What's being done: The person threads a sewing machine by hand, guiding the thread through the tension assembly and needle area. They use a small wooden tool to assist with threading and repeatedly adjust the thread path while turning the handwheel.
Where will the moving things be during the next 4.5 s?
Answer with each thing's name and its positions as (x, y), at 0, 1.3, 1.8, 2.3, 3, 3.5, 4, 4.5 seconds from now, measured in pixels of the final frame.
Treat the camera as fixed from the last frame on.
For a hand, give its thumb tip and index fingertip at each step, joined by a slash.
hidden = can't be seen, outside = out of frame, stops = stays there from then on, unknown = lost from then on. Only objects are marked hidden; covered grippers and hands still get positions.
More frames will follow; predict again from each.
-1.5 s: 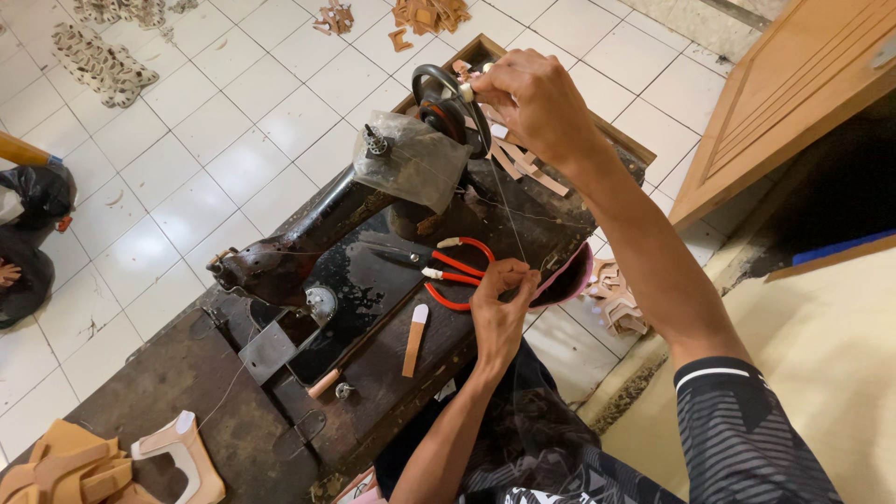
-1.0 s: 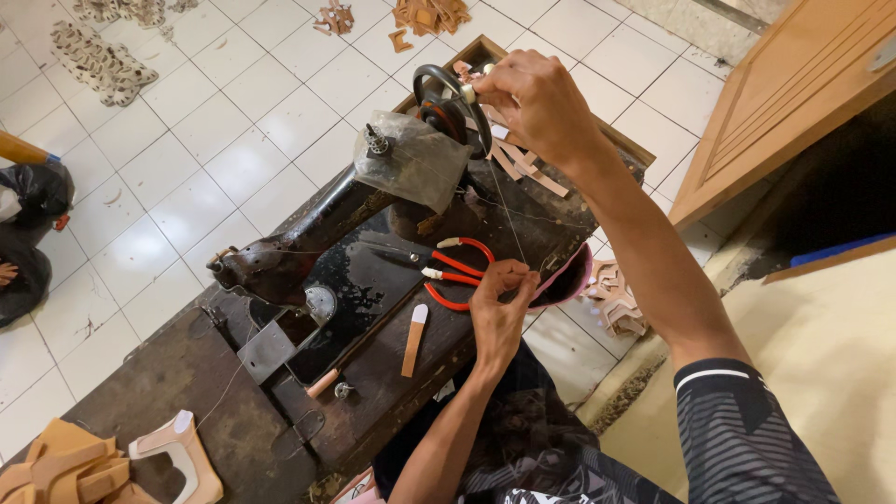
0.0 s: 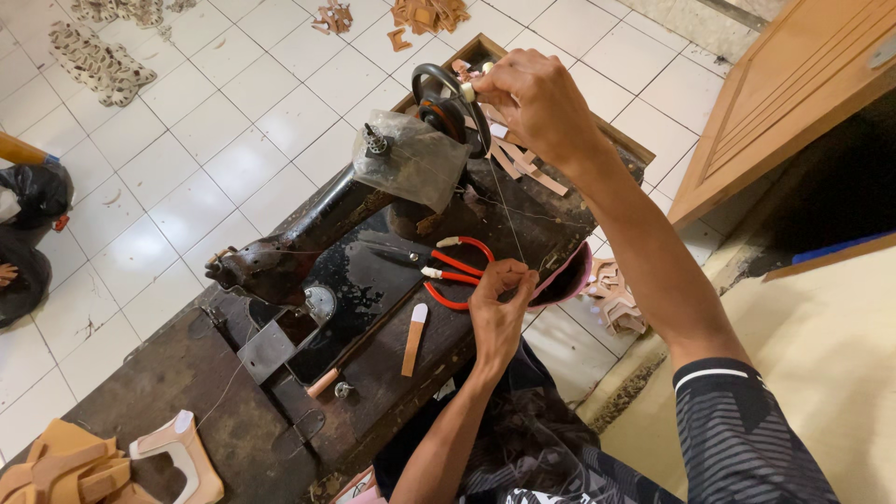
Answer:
metal bobbin full of cream thread: (468, 91) (466, 143) (508, 173) (440, 263) (408, 282) (395, 272) (434, 278) hidden
thin dark rod tool: hidden hidden hidden hidden (477, 234) (464, 292) hidden hidden
thin white thread: (510, 214) (424, 196) (467, 244) (397, 401) (442, 266) (393, 416) (453, 384) (449, 401)
left hand: (533, 275)/(525, 268) (414, 258)/(336, 230) (247, 374)/(295, 341) (410, 302)/(382, 253) (416, 291)/(408, 264) (397, 280)/(397, 255) (438, 277)/(450, 265) (534, 295)/(548, 271)
right hand: (473, 91)/(471, 81) (475, 146)/(479, 130) (519, 176)/(524, 167) (459, 260)/(457, 253) (464, 251)/(461, 239) (444, 302)/(418, 297) (519, 338)/(521, 359) (484, 390)/(484, 410)

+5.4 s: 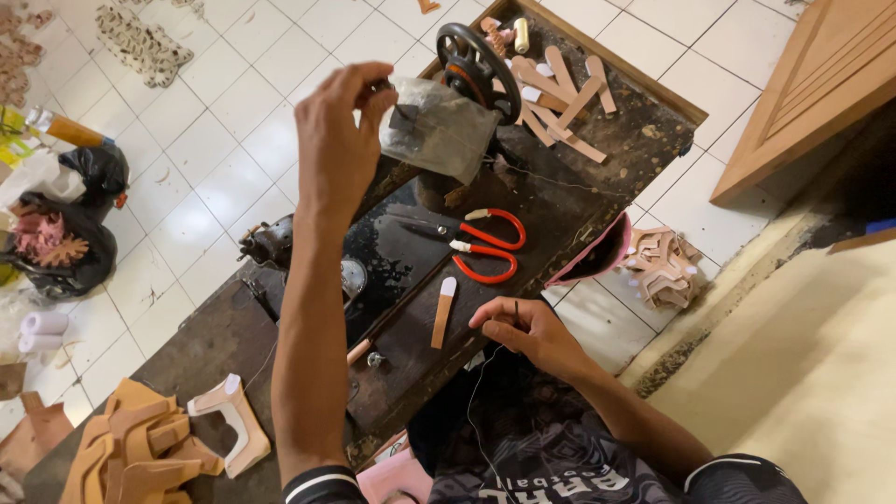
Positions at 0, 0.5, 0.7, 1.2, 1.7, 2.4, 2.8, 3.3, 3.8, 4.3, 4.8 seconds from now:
small metal bobbin: (379, 88) (418, 181) (432, 213) (462, 283) (449, 286) (501, 282) (510, 248) (468, 272) (452, 266) (448, 287) (470, 254)
thin white thread: (473, 399) (479, 404) (482, 401) (467, 402) (461, 404) (454, 403) (464, 390) (453, 371) (460, 368) (455, 377) (480, 351)
left hand: (391, 86)/(387, 67) (445, 280)/(444, 265) (438, 279)/(436, 263) (470, 290)/(467, 267) (490, 309)/(482, 276) (455, 305)/(455, 293) (416, 292)/(413, 281) (446, 287)/(450, 271) (439, 284)/(439, 271) (436, 277)/(440, 267) (462, 275)/(475, 259)
right hand: (486, 329)/(476, 329) (498, 315)/(489, 312) (489, 314)/(482, 300) (482, 308)/(480, 268) (481, 310)/(471, 261) (489, 320)/(473, 269) (500, 263)/(485, 240) (483, 286)/(473, 254) (466, 276)/(473, 261) (470, 294)/(467, 279) (489, 259)/(486, 245)

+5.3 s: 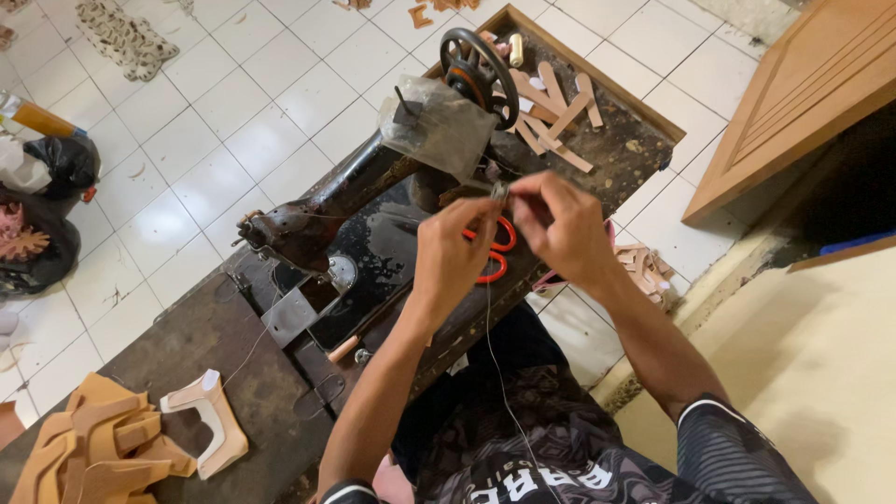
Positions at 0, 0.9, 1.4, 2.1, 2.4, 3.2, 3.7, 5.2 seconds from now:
small metal bobbin: (500, 193) (509, 90) (503, 71) (501, 70) (502, 72) (495, 59) stops
thin white thread: (490, 322) (520, 140) (536, 182) stops
left hand: (494, 213)/(496, 197) (534, 184)/(531, 173) (556, 239)/(549, 233) (556, 245)/(547, 238) (561, 246)/(552, 239) stops
right hand: (516, 198)/(518, 187) (513, 89)/(517, 81) (505, 74)/(512, 65) (501, 73)/(505, 66) (504, 74)/(505, 61) (496, 53)/(490, 41) stops

